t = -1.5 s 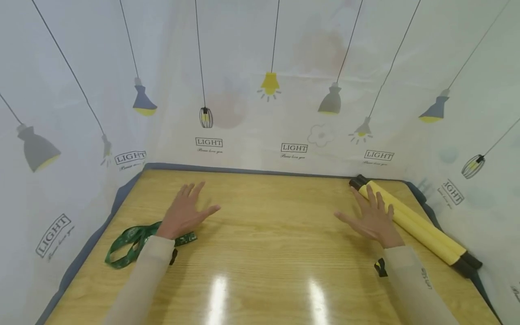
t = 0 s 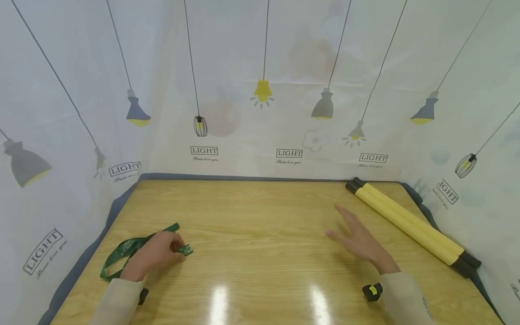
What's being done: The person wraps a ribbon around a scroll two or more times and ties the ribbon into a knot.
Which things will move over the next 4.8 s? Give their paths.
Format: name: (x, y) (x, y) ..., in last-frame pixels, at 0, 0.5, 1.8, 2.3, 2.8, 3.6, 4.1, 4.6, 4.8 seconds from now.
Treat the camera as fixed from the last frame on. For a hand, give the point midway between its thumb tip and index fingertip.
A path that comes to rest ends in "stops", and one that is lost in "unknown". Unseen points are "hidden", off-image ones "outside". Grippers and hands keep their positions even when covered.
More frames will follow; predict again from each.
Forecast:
green patterned ribbon: (130, 247) (131, 247) (145, 249) (147, 258) (152, 258) (164, 255) (255, 228) (253, 224) (252, 222)
left hand: (190, 250) (194, 244) (244, 232) (264, 234) (274, 237) (265, 237) (250, 229) (236, 226) (230, 225)
right hand: (328, 214) (325, 219) (295, 225) (279, 227) (272, 239) (284, 235) (298, 227) (310, 219) (317, 216)

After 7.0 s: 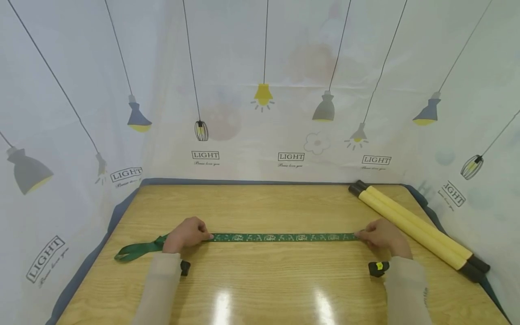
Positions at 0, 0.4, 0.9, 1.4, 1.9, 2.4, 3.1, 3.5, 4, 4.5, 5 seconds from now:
yellow scroll with dark ends: (415, 227) (415, 227) (415, 227) (415, 227) (415, 227) (415, 227) (416, 227) (412, 226) (398, 223) (379, 226) (344, 230)
right hand: (356, 234) (357, 235) (358, 227) (361, 210) (371, 203) (383, 205) (386, 208) (383, 209) (377, 208) (361, 207) (331, 211)

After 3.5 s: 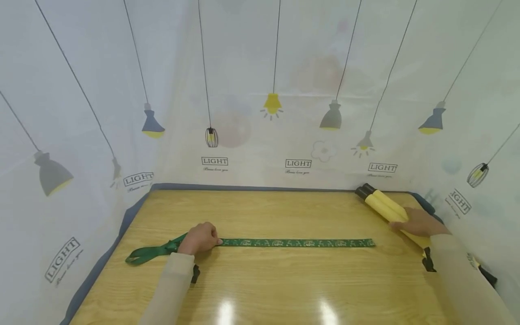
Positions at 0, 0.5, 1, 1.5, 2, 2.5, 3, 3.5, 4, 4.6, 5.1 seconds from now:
yellow scroll with dark ends: (419, 232) (405, 229) (387, 232) (352, 235) (314, 243) (285, 248) (278, 245) stops
right hand: (390, 215) (384, 214) (368, 213) (338, 216) (303, 225) (277, 231) (270, 229) (270, 231) (287, 225) (318, 235) (321, 238)

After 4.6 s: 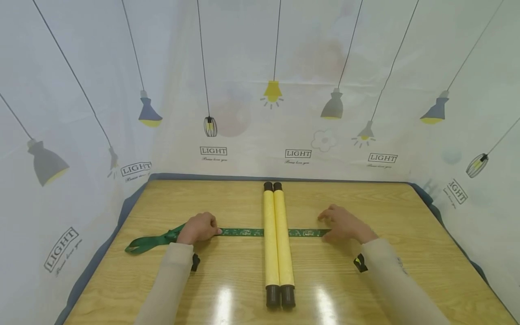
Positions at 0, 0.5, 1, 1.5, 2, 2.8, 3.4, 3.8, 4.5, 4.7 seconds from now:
left hand: (221, 229) (221, 229) (221, 228) (222, 229) (221, 233) (204, 242) (188, 233) (173, 235) (147, 227) (136, 222)
right hand: (317, 225) (320, 228) (323, 235) (330, 229) (337, 225) (357, 216) (374, 213) (390, 210) (410, 210) (415, 211)

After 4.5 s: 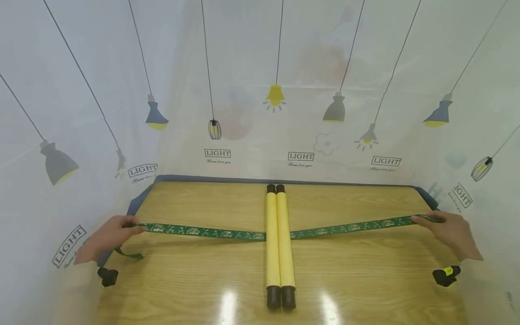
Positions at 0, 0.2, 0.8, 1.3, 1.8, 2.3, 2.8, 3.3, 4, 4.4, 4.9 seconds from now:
green patterned ribbon: (263, 237) (263, 237) (263, 236) (263, 237) (263, 237) (263, 237) (263, 235) (263, 235) (262, 233) (262, 233) (283, 208)
left hand: (152, 226) (142, 222) (124, 228) (165, 220) (212, 233) (228, 236) (228, 234) (232, 216) (247, 199) (263, 201) (276, 206)
right hand: (413, 214) (419, 214) (426, 219) (406, 216) (362, 224) (350, 232) (345, 230) (336, 208) (320, 197) (305, 196) (290, 197)

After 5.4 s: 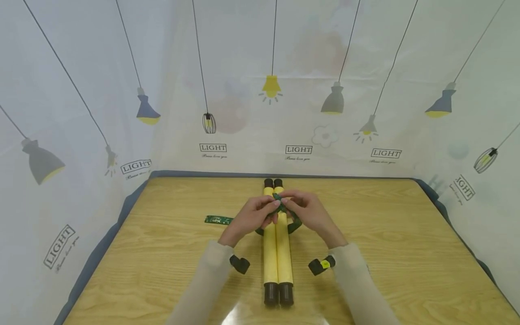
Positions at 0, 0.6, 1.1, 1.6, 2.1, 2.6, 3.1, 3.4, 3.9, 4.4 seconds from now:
green patterned ribbon: (279, 206) (279, 207) (280, 212) (279, 210) (280, 216) (277, 214) (275, 212) (276, 212) (275, 210) (278, 219)
left hand: (280, 205) (279, 210) (276, 205) (275, 197) (278, 212) (271, 204) (251, 199) (244, 200) (230, 203) (219, 211)
right hand: (280, 196) (278, 205) (286, 208) (282, 210) (285, 210) (289, 209) (303, 208) (311, 209) (326, 209) (342, 209)

